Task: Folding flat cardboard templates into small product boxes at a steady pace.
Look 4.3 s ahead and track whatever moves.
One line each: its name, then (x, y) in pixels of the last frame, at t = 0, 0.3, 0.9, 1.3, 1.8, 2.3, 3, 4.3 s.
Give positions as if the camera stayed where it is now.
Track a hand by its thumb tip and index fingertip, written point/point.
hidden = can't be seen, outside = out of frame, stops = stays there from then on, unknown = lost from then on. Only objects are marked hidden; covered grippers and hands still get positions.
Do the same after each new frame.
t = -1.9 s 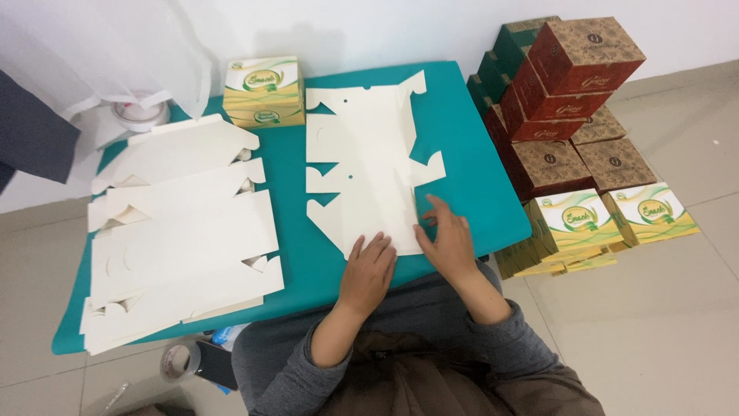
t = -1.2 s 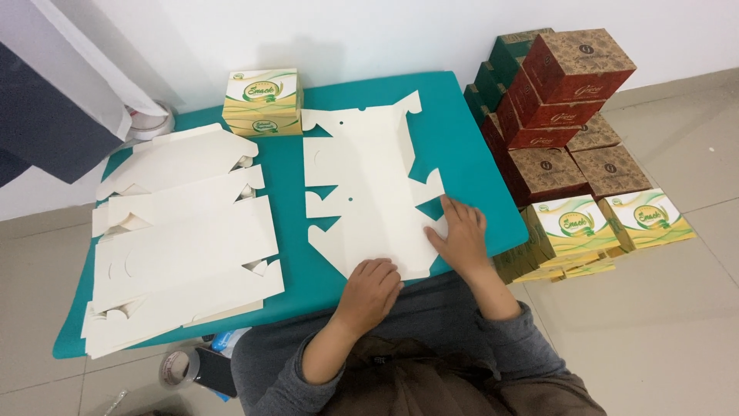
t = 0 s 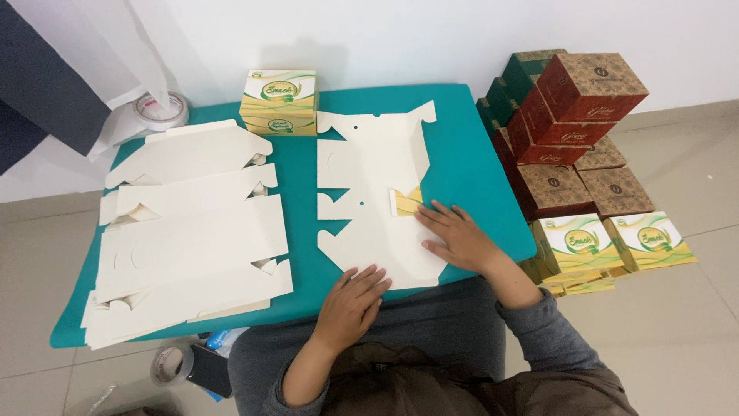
white cardboard Snack box template with yellow-green print: (376, 194) (377, 198) (416, 204) (419, 203) (442, 209) (425, 202) (426, 228) (397, 202)
left hand: (380, 299)/(388, 279) (379, 298)/(387, 279) (353, 240)/(356, 214) (355, 229)/(344, 207) (406, 308)/(396, 284) (370, 254)/(376, 243) (383, 229)/(392, 205) (371, 277)/(360, 245)
right hand: (424, 241)/(418, 213) (417, 229)/(415, 204) (473, 190)/(461, 173) (512, 266)/(534, 252) (536, 217)/(567, 186) (501, 209)/(504, 182) (500, 195)/(504, 175) (416, 229)/(430, 208)

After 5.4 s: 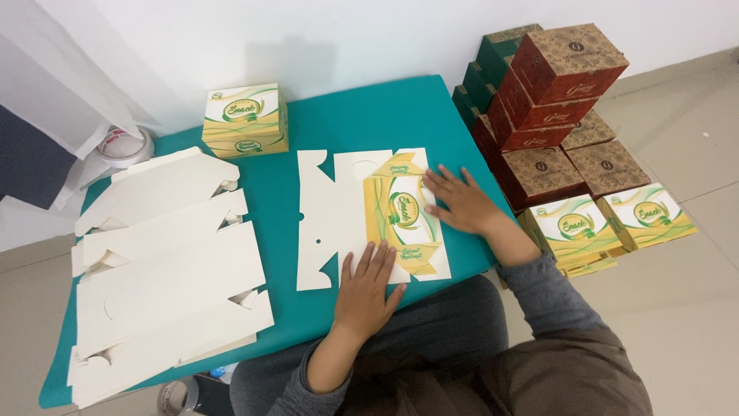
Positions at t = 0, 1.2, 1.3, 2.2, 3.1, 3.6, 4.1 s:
white cardboard Snack box template with yellow-green print: (372, 216) (388, 217) (367, 222) (367, 221) (363, 223) (368, 223) (398, 206)
left hand: (405, 285)/(393, 251) (393, 285)/(382, 256) (393, 284)/(382, 255) (390, 281)/(383, 258) (388, 282)/(382, 257) (332, 279)/(313, 247) (350, 276)/(332, 249)
right hand: (426, 206)/(421, 178) (449, 242)/(438, 251) (410, 250)/(402, 237) (424, 265)/(412, 233) (413, 287)/(411, 243) (423, 243)/(420, 209) (473, 224)/(493, 200)

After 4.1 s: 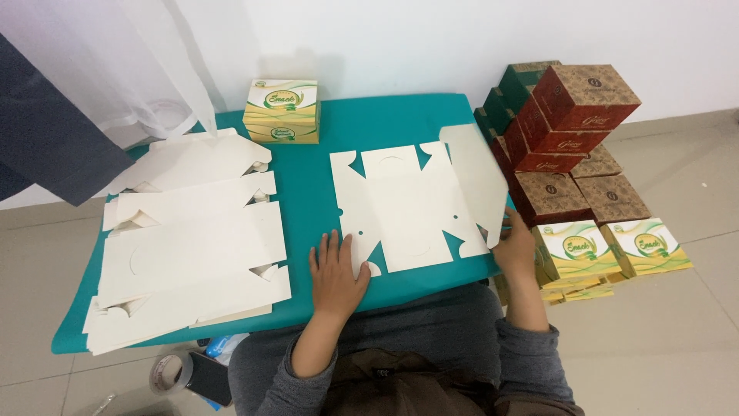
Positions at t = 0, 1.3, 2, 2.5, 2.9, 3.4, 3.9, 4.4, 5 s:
white cardboard Snack box template with yellow-green print: (416, 203) (414, 205) (419, 204) (424, 204) (406, 198) (373, 196) (379, 204) stops
left hand: (363, 264)/(349, 237) (390, 291)/(372, 254) (400, 284)/(394, 253) (343, 205)/(335, 175) (326, 228)/(323, 206) (316, 267)/(320, 261) (306, 301)/(327, 288) (330, 264)/(325, 227) (367, 273)/(366, 240)
right hand: (484, 229)/(505, 209) (413, 283)/(400, 274) (416, 310)/(415, 276) (427, 281)/(434, 250) (440, 275)/(440, 238) (434, 238)/(435, 225) (448, 273)/(446, 251) (447, 244)/(450, 220) (405, 267)/(404, 238)

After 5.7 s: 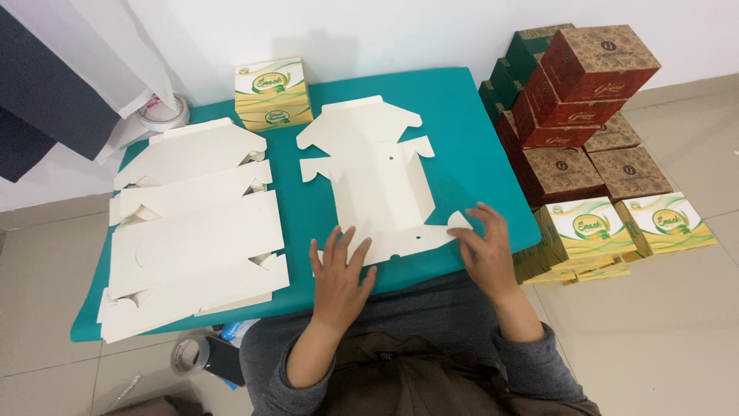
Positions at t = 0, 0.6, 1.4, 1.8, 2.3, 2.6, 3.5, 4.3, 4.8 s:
white cardboard Snack box template with yellow-green print: (374, 183) (367, 177) (365, 174) (366, 174) (366, 175) (365, 173) (366, 168) (363, 164) (373, 163)
left hand: (372, 267)/(370, 239) (351, 243)/(355, 236) (395, 215)/(403, 193) (397, 215)/(403, 193) (400, 215)/(406, 195) (399, 215)/(404, 196) (325, 236)/(319, 216) (342, 232)/(334, 203) (359, 240)/(353, 207)
right hand: (461, 236)/(450, 232) (422, 209)/(422, 190) (425, 218)/(424, 192) (426, 219)/(424, 194) (415, 199)/(416, 199) (415, 191)/(423, 209) (423, 212)/(421, 198) (422, 218)/(423, 191) (449, 198)/(441, 182)

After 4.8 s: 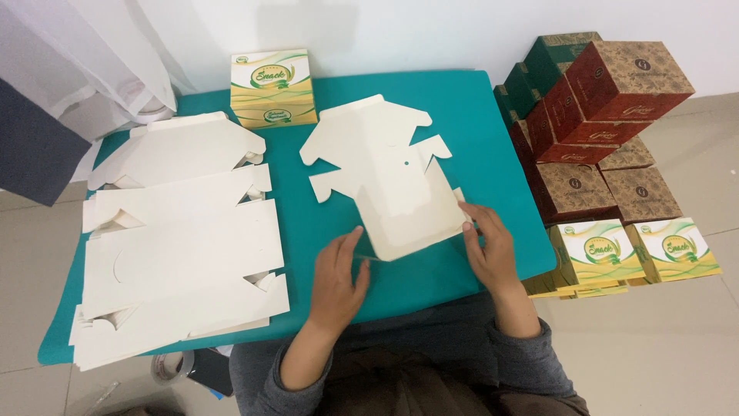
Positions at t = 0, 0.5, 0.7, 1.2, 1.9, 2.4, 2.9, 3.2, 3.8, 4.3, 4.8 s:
white cardboard Snack box template with yellow-green print: (388, 181) (379, 177) (383, 178) (393, 190) (396, 192) (396, 192) (394, 189) (389, 204) (383, 220) (391, 221) (389, 222)
left hand: (366, 262)/(362, 227) (379, 257)/(375, 240) (391, 255)/(394, 247) (355, 251)/(364, 251) (242, 254)/(239, 248) (377, 294)/(382, 286) (287, 215)/(290, 192) (294, 230)/(310, 199) (395, 244)/(394, 239) (410, 253)/(404, 235) (411, 259)/(407, 239)
right hand: (467, 221)/(459, 202) (410, 257)/(396, 231) (422, 212)/(408, 199) (396, 227)/(393, 230) (323, 386)/(322, 372) (362, 394)/(328, 395) (356, 260)/(361, 258) (469, 251)/(459, 249) (490, 198)/(465, 182) (440, 273)/(448, 272) (449, 266)/(453, 256)

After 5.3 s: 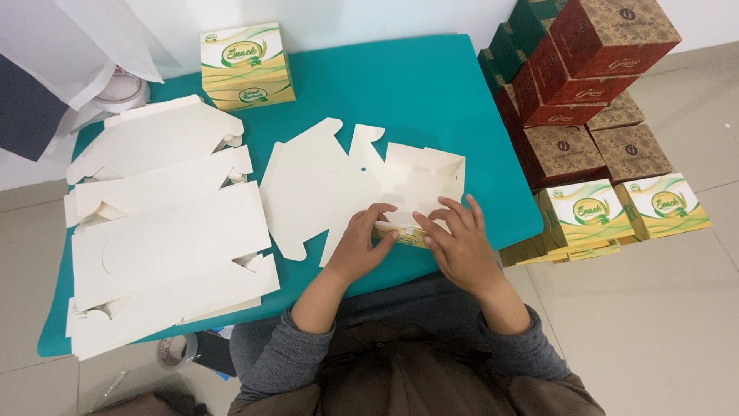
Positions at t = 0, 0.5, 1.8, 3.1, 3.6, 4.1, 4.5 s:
white cardboard Snack box template with yellow-green print: (369, 193) (384, 164) (377, 176) (391, 182) (387, 177) (383, 177) (380, 177)
left hand: (395, 234)/(394, 210) (387, 237)/(389, 211) (369, 259)/(361, 257) (342, 241)/(358, 229) stops
right hand: (425, 235)/(413, 216) (394, 235)/(391, 218) (400, 227)/(401, 218) (396, 225)/(393, 221) (366, 233)/(356, 228) (380, 234)/(362, 222) (375, 239)/(357, 224)

